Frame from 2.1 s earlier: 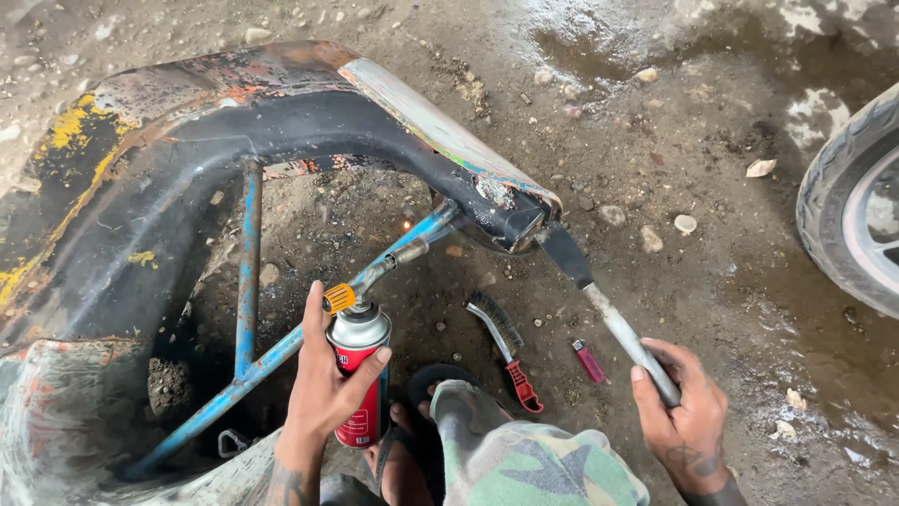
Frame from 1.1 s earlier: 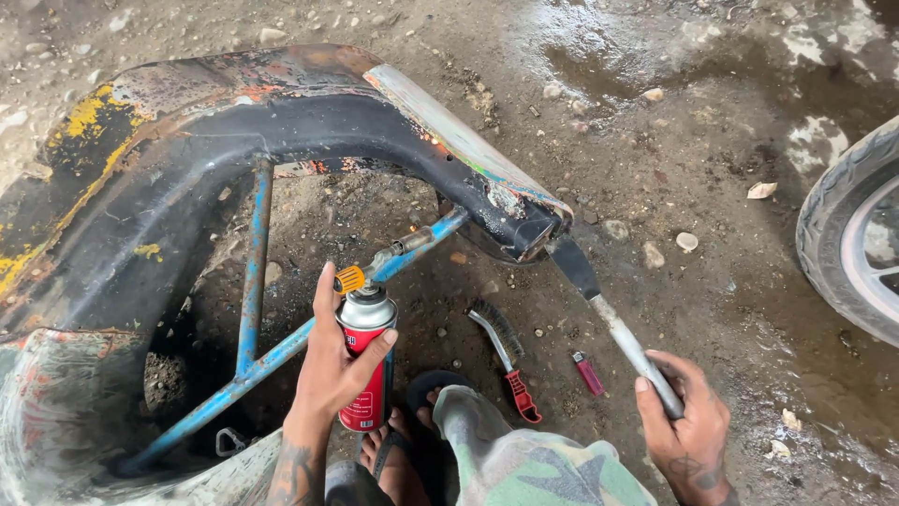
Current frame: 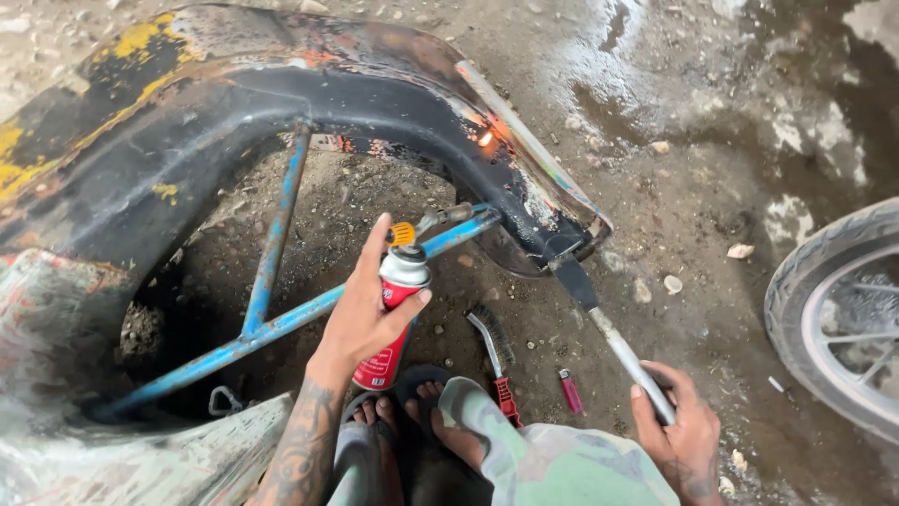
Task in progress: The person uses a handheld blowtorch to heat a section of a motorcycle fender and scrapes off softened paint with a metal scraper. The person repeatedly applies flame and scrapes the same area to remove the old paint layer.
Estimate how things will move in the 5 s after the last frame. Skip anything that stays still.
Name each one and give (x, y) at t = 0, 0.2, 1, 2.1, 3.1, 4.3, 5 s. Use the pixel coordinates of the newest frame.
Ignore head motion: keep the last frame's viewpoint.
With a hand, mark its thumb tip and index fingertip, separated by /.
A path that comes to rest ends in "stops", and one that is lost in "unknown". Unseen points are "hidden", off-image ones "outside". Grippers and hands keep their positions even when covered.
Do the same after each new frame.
red gas canister blowtorch: (400, 292) (396, 289) (396, 282) (402, 247) (388, 256) (392, 254) (386, 248)
metal scraper with black blade and silver handle: (610, 335) (607, 329) (618, 303) (600, 304) (556, 285) (578, 286) (541, 240)
left hand: (425, 293)/(386, 219) (421, 288)/(386, 212) (422, 281)/(392, 206) (427, 248)/(409, 174) (414, 260)/(392, 176) (415, 258)/(400, 180) (412, 255)/(395, 165)
right hand: (638, 392)/(646, 367) (635, 381)/(640, 356) (645, 350)/(652, 325) (623, 346)/(634, 328) (568, 327)/(566, 310) (598, 323)/(597, 299) (550, 269)/(552, 253)

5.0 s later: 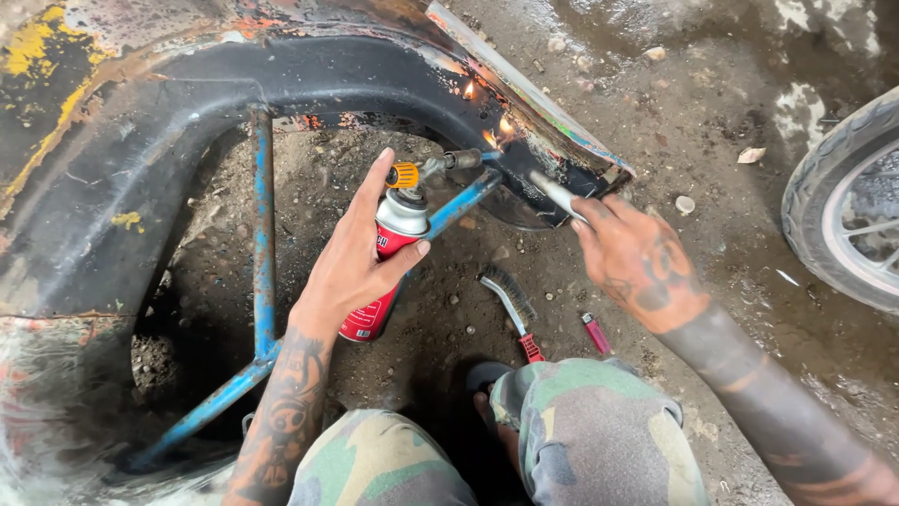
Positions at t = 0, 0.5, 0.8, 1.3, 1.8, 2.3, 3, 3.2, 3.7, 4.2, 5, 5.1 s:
red gas canister blowtorch: (396, 243) (394, 238) (401, 236) (409, 239) (405, 234) (401, 231) (399, 228) (396, 228) (388, 220) (372, 214) stops
metal scraper with black blade and silver handle: (560, 195) (599, 218) (615, 231) (578, 206) (554, 194) (580, 201) (595, 218) (559, 184) (585, 208) (519, 159) (539, 176) (524, 161)
left hand: (426, 244)/(386, 146) (422, 237)/(383, 145) (425, 238)/(392, 151) (433, 239)/(402, 153) (430, 232)/(394, 145) (425, 231)/(387, 142) (425, 227)/(386, 138) (422, 226)/(382, 137) (417, 219)/(373, 129) (403, 210)/(352, 122) stops
right hand: (576, 226)/(574, 208) (623, 259)/(622, 234) (646, 269)/(639, 244) (603, 240)/(598, 216) (575, 235)/(580, 210) (602, 238)/(601, 214) (616, 255)/(617, 233) (578, 219)/(581, 198) (608, 251)/(613, 226) (537, 200)/(542, 177) (561, 210)/(561, 190) (540, 197)/(542, 173)

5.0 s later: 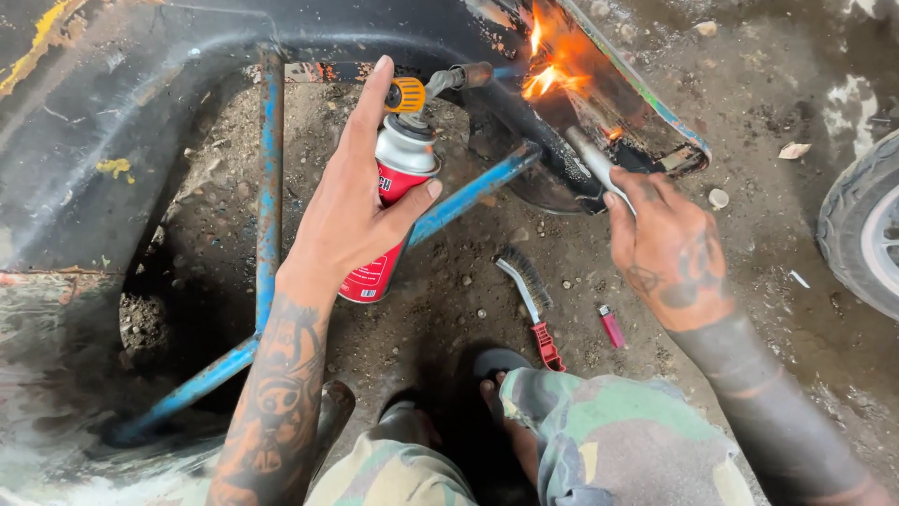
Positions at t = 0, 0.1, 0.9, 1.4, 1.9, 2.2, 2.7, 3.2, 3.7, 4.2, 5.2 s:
red gas canister blowtorch: (400, 184) (405, 184) (411, 189) (411, 192) (410, 190) (409, 193) (407, 191) (400, 188) (409, 194) (421, 199) (457, 225)
metal scraper with black blade and silver handle: (591, 157) (575, 138) (611, 183) (611, 196) (604, 184) (585, 172) (601, 172) (594, 183) (604, 175) (602, 157) (646, 259)
left hand: (433, 182)/(385, 72) (437, 182)/(389, 69) (443, 188)/(402, 78) (443, 189)/(405, 78) (442, 189)/(405, 76) (440, 191)/(401, 74) (438, 190)/(397, 69) (431, 187)/(387, 63) (442, 195)/(401, 73) (450, 202)/(416, 85) (485, 236)/(485, 127)
right hand: (612, 199)/(615, 175) (588, 181)/(594, 154) (628, 226)/(633, 198) (627, 244)/(632, 211) (615, 227)/(622, 197) (595, 214)/(598, 188) (606, 206)/(612, 180) (609, 217)/(612, 190) (615, 215)/(621, 190) (615, 201)/(623, 175) (670, 315)/(671, 282)

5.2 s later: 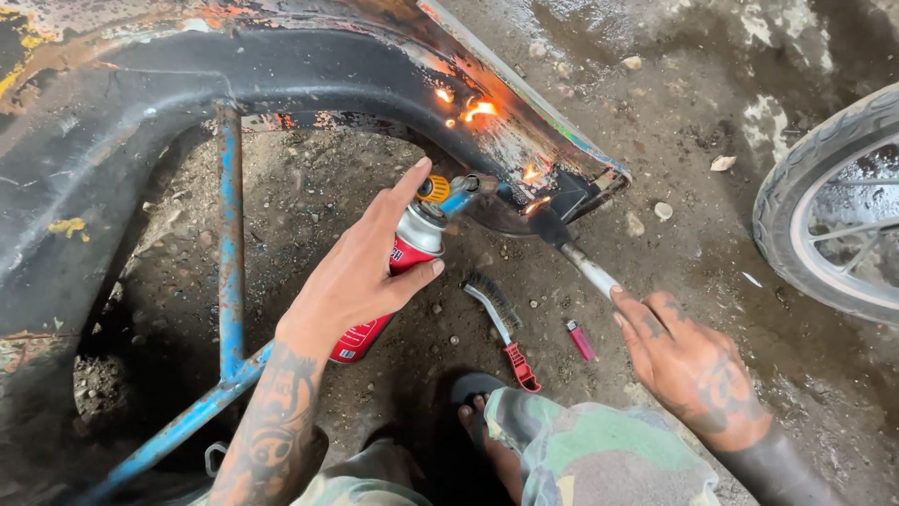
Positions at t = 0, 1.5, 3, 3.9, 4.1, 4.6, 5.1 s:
red gas canister blowtorch: (409, 254) (381, 243) (349, 241) (393, 245) (403, 250) (385, 247) (370, 243)
metal scraper with black blade and silver handle: (593, 271) (538, 227) (469, 171) (608, 262) (607, 270) (597, 257) (584, 246)
left hand: (437, 263)/(425, 163) (410, 247)/(387, 140) (381, 236)/(340, 127) (420, 248)/(398, 149) (428, 256)/(410, 157) (414, 250)/(392, 145) (403, 248)/(373, 135)
right hand: (621, 321)/(617, 291) (560, 274)/(557, 244) (509, 218)/(495, 192) (639, 312)/(639, 283) (637, 320)/(635, 289) (627, 308)/(622, 273) (611, 290)/(603, 256)

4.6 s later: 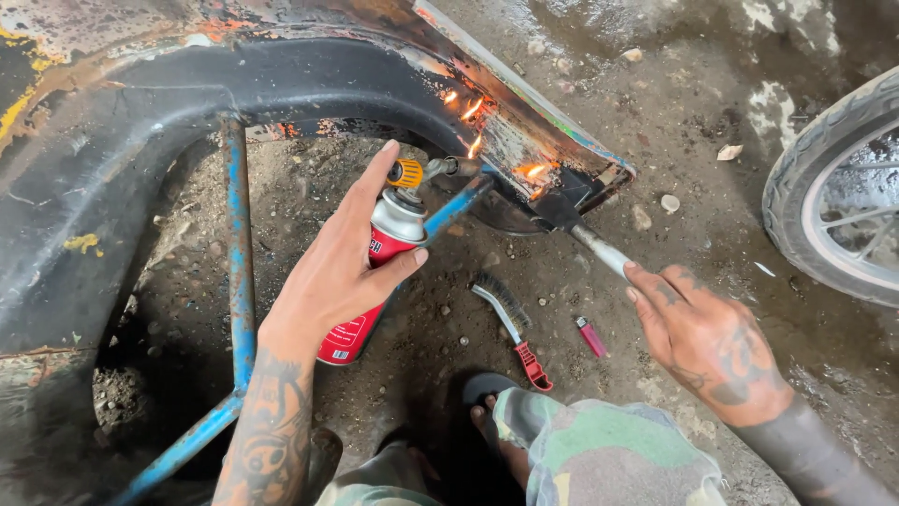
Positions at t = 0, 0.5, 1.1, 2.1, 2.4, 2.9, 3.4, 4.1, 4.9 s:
red gas canister blowtorch: (389, 249) (374, 246) (364, 245) (351, 241) (355, 239) (360, 232) (356, 232) (352, 231) (329, 228)
metal scraper with black blade and silver handle: (603, 250) (589, 240) (566, 217) (520, 184) (528, 181) (604, 242) (570, 214) (522, 180) (489, 166)
left hand: (418, 251)/(391, 148) (406, 249)/(373, 139) (397, 248)/(359, 132) (383, 245)/(340, 127) (383, 238)/(342, 125) (390, 232)/(347, 127) (386, 231)/(340, 125) (384, 231)/(336, 120) (364, 223)/(303, 111)
right hand: (635, 301)/(628, 266) (618, 283)/(608, 250) (594, 259)/(585, 226) (542, 222)/(538, 196) (549, 221)/(552, 193) (629, 284)/(630, 254) (599, 252)/(594, 227) (548, 213)/(541, 187) (510, 204)/(514, 179)

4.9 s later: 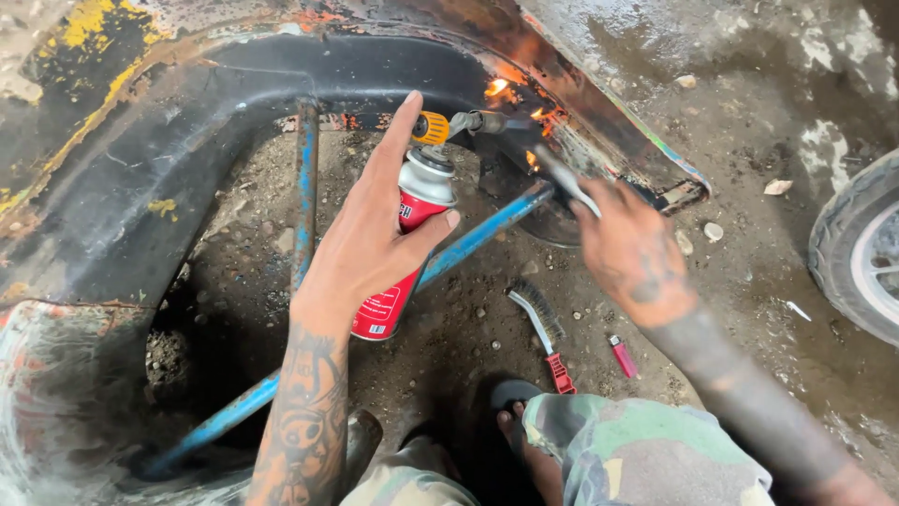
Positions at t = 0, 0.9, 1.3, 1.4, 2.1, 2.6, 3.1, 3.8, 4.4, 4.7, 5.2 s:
metal scraper with black blade and silver handle: (559, 171) (615, 240) (588, 220) (583, 217) (563, 197) (550, 182) (627, 218) (613, 210) (582, 184) (569, 173) (589, 187)
left hand: (451, 212)/(414, 99) (457, 224)/(437, 116) (456, 224)/(432, 111) (454, 224)/(430, 110) (450, 223)/(423, 105) (445, 222)/(418, 101) (443, 217)/(412, 102) (452, 225)/(426, 111) stops
right hand: (578, 210)/(583, 187) (637, 288)/(634, 256) (613, 272)/(602, 237) (604, 271)/(595, 234) (579, 252)/(574, 212) (561, 229)/(560, 190) (652, 261)/(655, 234) (636, 244)/(633, 219) (603, 216)/(594, 192) (587, 204)/(582, 183) (609, 224)/(609, 199)

